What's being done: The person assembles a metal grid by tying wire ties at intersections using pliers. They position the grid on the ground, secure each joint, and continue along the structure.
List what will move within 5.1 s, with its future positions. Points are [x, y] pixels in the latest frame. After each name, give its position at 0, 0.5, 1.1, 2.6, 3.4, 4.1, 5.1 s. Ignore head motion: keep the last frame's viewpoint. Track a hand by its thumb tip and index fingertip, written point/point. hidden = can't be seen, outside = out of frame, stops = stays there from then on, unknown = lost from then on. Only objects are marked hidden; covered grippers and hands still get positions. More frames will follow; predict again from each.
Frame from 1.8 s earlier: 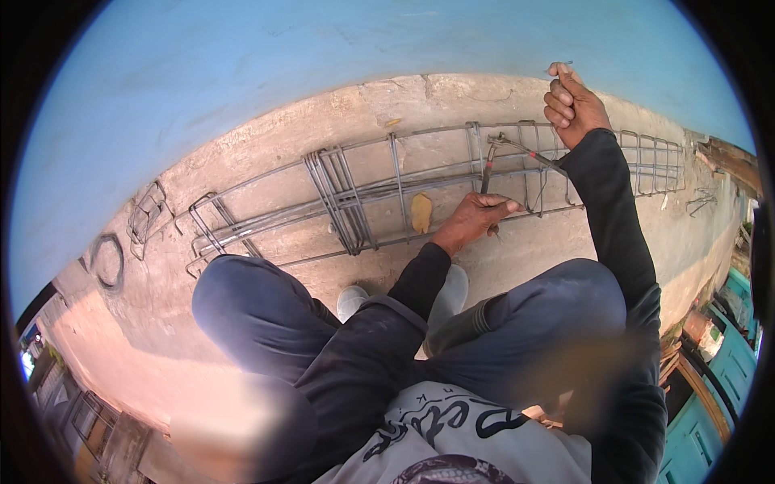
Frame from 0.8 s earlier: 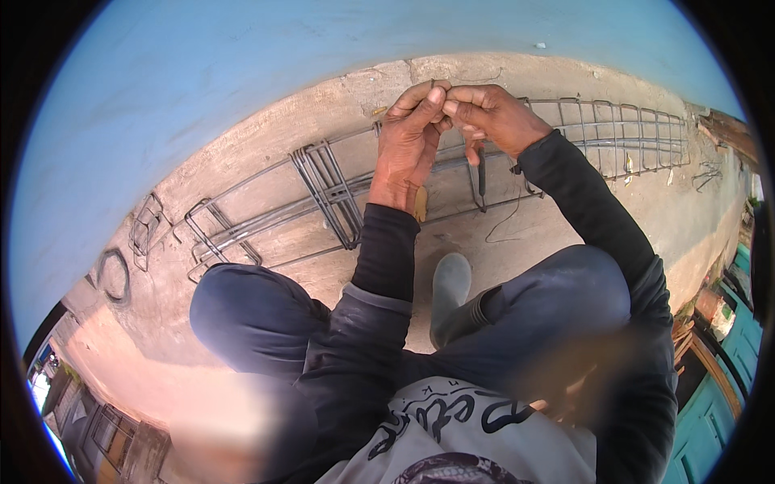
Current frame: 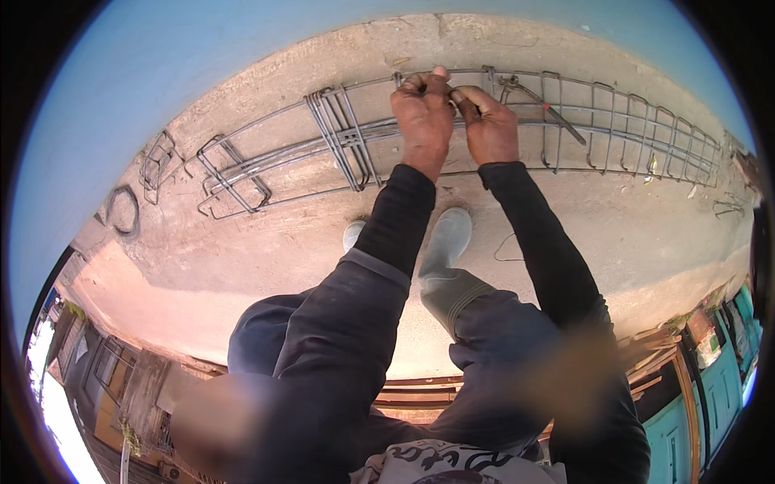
thin length of tie wire: [509, 232] [464, 303] [412, 373] [372, 369] [389, 372] [394, 355] [422, 242]
left hand: [440, 71]/[443, 85] [379, 178]/[380, 180] [326, 240]/[331, 237] [336, 130]/[310, 133] [409, 185]/[407, 178] [417, 183]/[412, 179] [428, 165]/[420, 159]
right hand: [457, 99]/[453, 94] [398, 214]/[393, 211] [429, 302]/[417, 292] [371, 298]/[362, 294] [406, 295]/[392, 287] [416, 277]/[412, 267] [421, 179]/[420, 173]

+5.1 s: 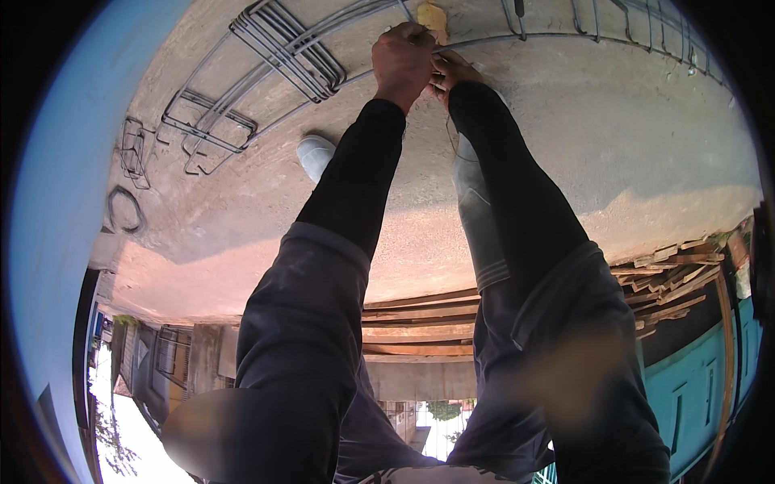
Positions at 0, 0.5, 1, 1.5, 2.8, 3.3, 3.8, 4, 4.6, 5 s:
thin length of tie wire: [449, 131] [450, 136] [453, 135] [519, 111] [531, 126] [526, 115] [520, 103] [533, 97] [541, 115] [527, 90]
left hand: [437, 35]/[426, 33] [429, 77]/[432, 67] [426, 75]/[419, 58] [423, 65]/[412, 56] [419, 76]/[425, 57] [428, 79]/[437, 62] [420, 61]/[429, 54] [430, 62]/[429, 53] stops
right hand: [433, 58]/[431, 53] [430, 59]/[427, 59] [426, 57]/[430, 59] [424, 60]/[435, 59] [424, 62]/[436, 56] [435, 66]/[436, 64] [431, 73]/[436, 76] [431, 60]/[436, 63] [443, 73]/[446, 70] [427, 56]/[429, 55]

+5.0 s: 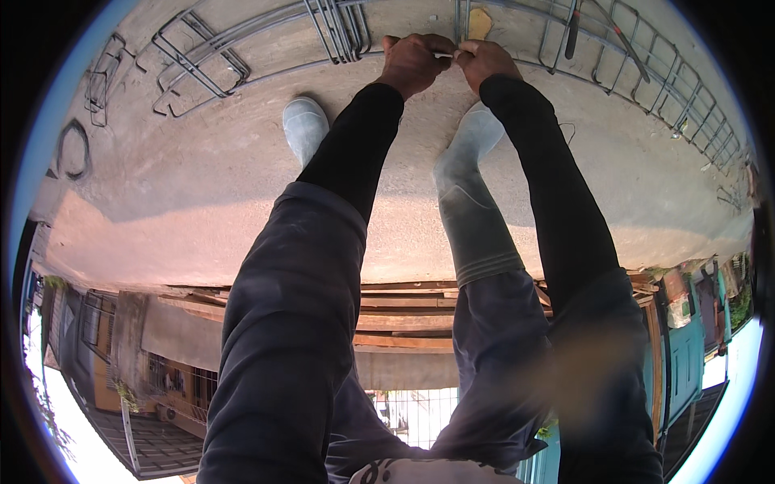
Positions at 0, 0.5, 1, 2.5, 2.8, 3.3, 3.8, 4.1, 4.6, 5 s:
pliers with red and black handles: [598, 23] [598, 23] [598, 23] [562, 104] [503, 117] [508, 122] [498, 101] [488, 105] [471, 107] [471, 113]
thin length of tie wire: [566, 125] [475, 54] [501, 169] hidden [576, 179] [576, 179] [576, 179] [576, 179] [488, 200] [590, 199]
left hand: [451, 61]/[452, 56] [465, 64]/[457, 56] [464, 61]/[457, 57] [547, 84]/[543, 97] [512, 132]/[508, 118] [455, 119]/[462, 108] [457, 112]/[467, 97] [475, 133]/[486, 124] [449, 68]/[444, 76] [493, 76]/[489, 90]
right hand: [455, 54]/[455, 53] [480, 44]/[483, 38] [480, 68]/[481, 65] [586, 152]/[586, 139] [485, 163]/[487, 133] [491, 156]/[500, 130] [508, 129]/[510, 92] [492, 129]/[502, 94] [454, 124]/[457, 121] [460, 137]/[459, 135]

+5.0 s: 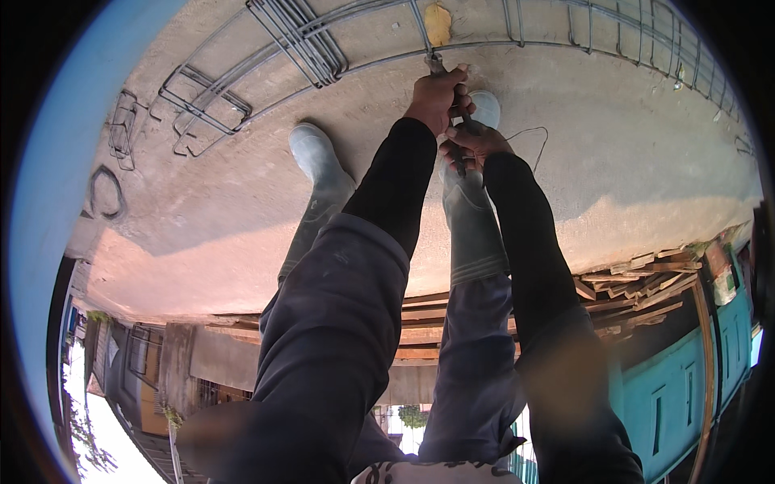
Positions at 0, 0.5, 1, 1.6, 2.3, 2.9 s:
thin length of tie wire: [521, 133] [486, 136] [455, 140] [461, 144] [534, 120] hidden
left hand: [467, 66]/[469, 81] [466, 69]/[469, 77] [473, 77]/[470, 90] [425, 8]/[434, 24] [462, 66]/[467, 81] [467, 75]/[466, 86]
right hand: [450, 132]/[452, 131] [466, 132]/[459, 143] [458, 145]/[463, 149] [452, 115]/[460, 116] [473, 129]/[465, 138] [449, 134]/[449, 148]

